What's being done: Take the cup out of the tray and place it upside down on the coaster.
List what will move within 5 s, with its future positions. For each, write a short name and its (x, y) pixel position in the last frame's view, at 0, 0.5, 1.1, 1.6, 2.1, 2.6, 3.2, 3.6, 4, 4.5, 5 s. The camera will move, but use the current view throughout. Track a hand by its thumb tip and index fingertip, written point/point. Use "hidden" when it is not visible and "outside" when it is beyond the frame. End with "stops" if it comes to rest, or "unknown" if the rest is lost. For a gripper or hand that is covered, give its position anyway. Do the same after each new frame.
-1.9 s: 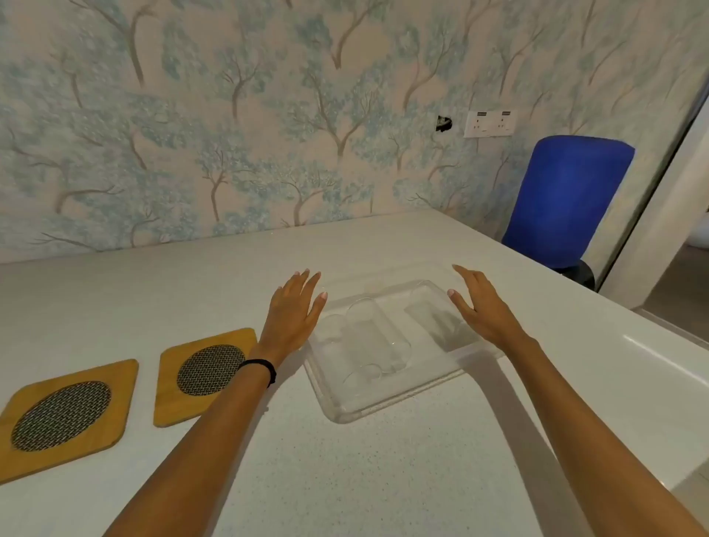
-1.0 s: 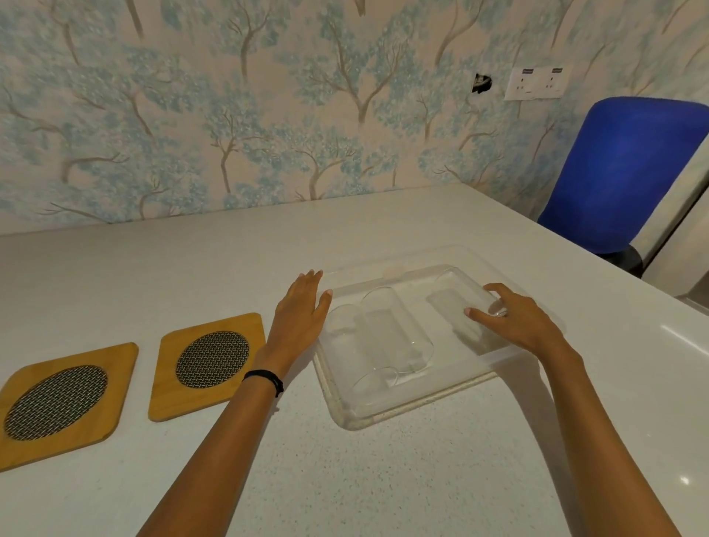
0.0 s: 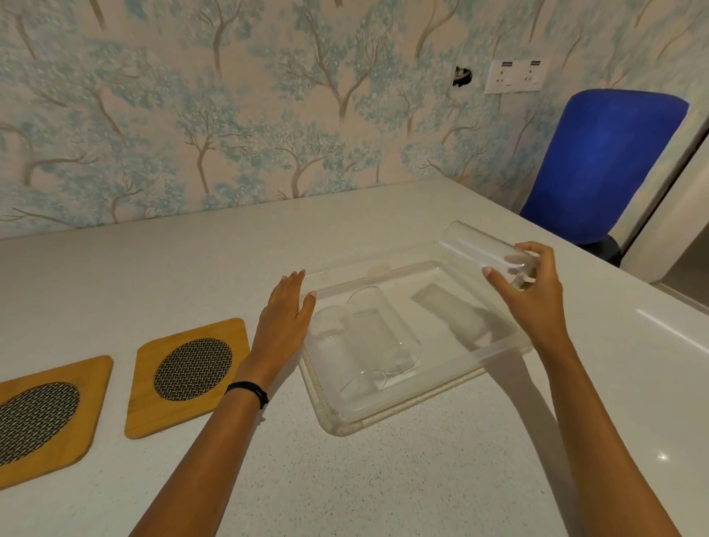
clear glass cup: (487, 251) (506, 288) (499, 296) stops
clear glass cup: (381, 327) (381, 327) (381, 327) (381, 327) (381, 327) (384, 318) (421, 288) (451, 300) (441, 308) stops
right hand: (485, 270)/(515, 244) (493, 277)/(522, 248) (487, 285)/(510, 257) (451, 275)/(451, 260) (376, 341)/(392, 304) (381, 335)/(402, 301) (423, 282)/(441, 255) (432, 288)/(446, 261) (422, 298)/(434, 270) (417, 279)/(418, 264) (320, 329)/(333, 305)

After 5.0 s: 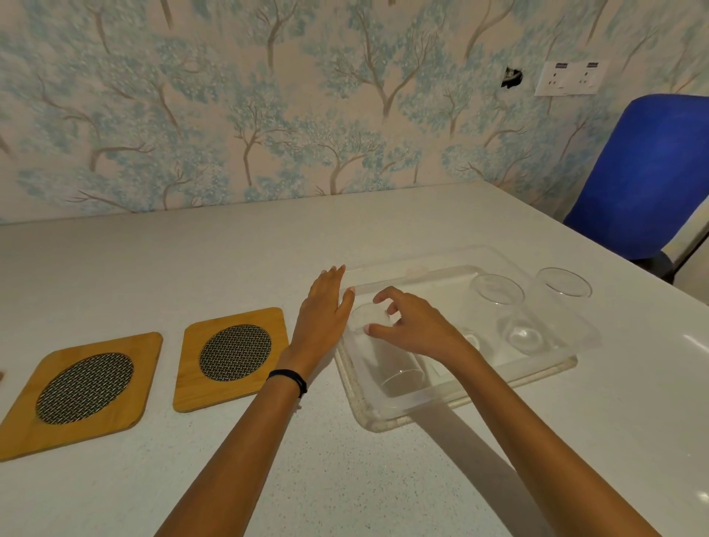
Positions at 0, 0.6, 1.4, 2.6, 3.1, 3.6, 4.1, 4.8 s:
clear glass cup: (388, 354) (394, 339) (402, 317) (402, 329) (403, 329) (403, 331) (395, 304) (221, 304)
left hand: (349, 288)/(340, 263) (350, 287)/(341, 264) (349, 287)/(341, 263) (346, 295)/(338, 267) (282, 339)/(274, 300) (198, 374)/(195, 340) (194, 382)/(190, 349) (193, 380)/(191, 349)
right hand: (359, 325)/(372, 302) (362, 313)/(380, 301) (390, 310)/(408, 275) (386, 322)/(395, 282) (385, 323)/(401, 281) (386, 325)/(401, 284) (383, 296)/(405, 259) (203, 293)/(220, 255)

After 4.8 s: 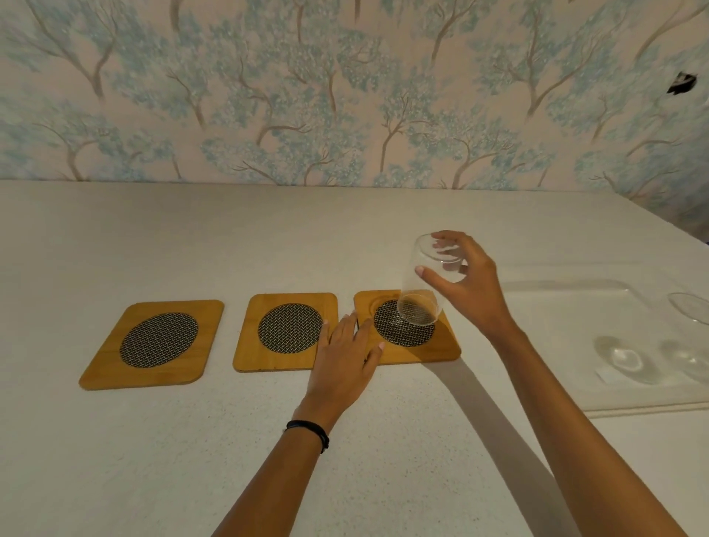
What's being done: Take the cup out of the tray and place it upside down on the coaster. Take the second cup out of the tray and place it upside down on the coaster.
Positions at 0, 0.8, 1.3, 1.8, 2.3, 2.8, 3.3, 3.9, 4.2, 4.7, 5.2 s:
clear glass cup: (668, 334) (668, 334) (668, 334) (668, 334) (668, 334) (666, 335) (667, 333) (653, 307) (571, 302) (438, 311) (339, 313)
clear glass cup: (429, 279) (410, 294) stops
left hand: (378, 339)/(369, 313) (377, 341)/(368, 314) (375, 330)/(374, 315) (500, 382)/(517, 358) (588, 376)/(586, 356) (591, 376)/(584, 362) (591, 381)/(581, 359) (537, 391)/(537, 348) (456, 390)/(457, 345) (307, 378)/(301, 335) (281, 387)/(272, 349)
right hand: (417, 268)/(432, 237) (396, 285)/(408, 252) (481, 289)/(481, 265) (600, 316)/(610, 284) (695, 322)/outside (667, 326)/(688, 292) (663, 322)/(685, 286) (646, 297)/(679, 251) (563, 293)/(583, 241) (423, 305)/(433, 252) (318, 310)/(323, 258)

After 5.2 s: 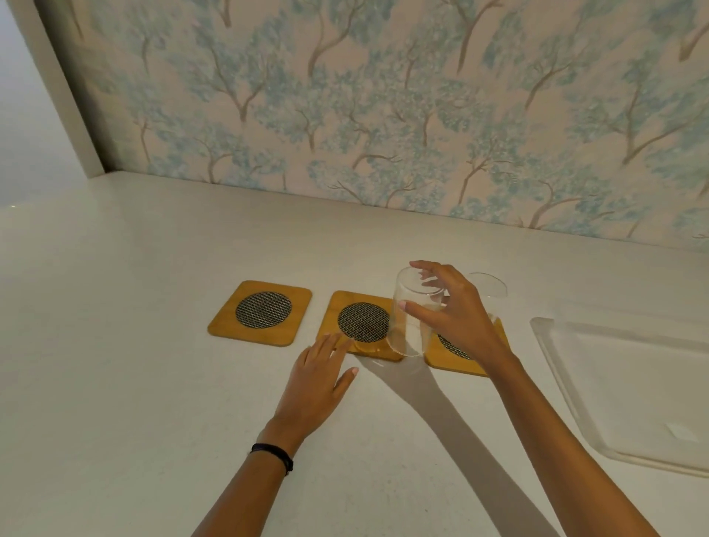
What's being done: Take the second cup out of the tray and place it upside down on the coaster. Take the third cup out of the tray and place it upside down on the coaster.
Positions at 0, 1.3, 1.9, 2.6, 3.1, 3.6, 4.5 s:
clear glass cup: (414, 311) (371, 296) stops
left hand: (354, 365)/(350, 334) (361, 365)/(361, 343) (545, 407)/(560, 389) (643, 402)/(639, 381) (636, 404)/(643, 384) (639, 406)/(652, 386) (628, 402)/(625, 373)
right hand: (400, 303)/(409, 263) (415, 290)/(407, 269) (631, 357)/(612, 345) outside outside outside outside

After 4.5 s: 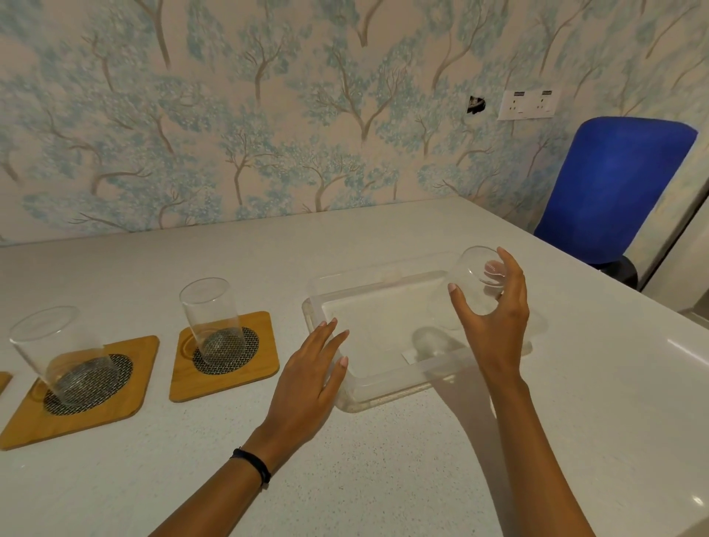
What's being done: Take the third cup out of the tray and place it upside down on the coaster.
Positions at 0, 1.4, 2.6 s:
clear glass cup: (471, 286) (152, 365) outside
left hand: (343, 356)/(348, 328) (5, 471)/(19, 430) outside
right hand: (451, 282)/(500, 246) (135, 376)/(189, 305) outside

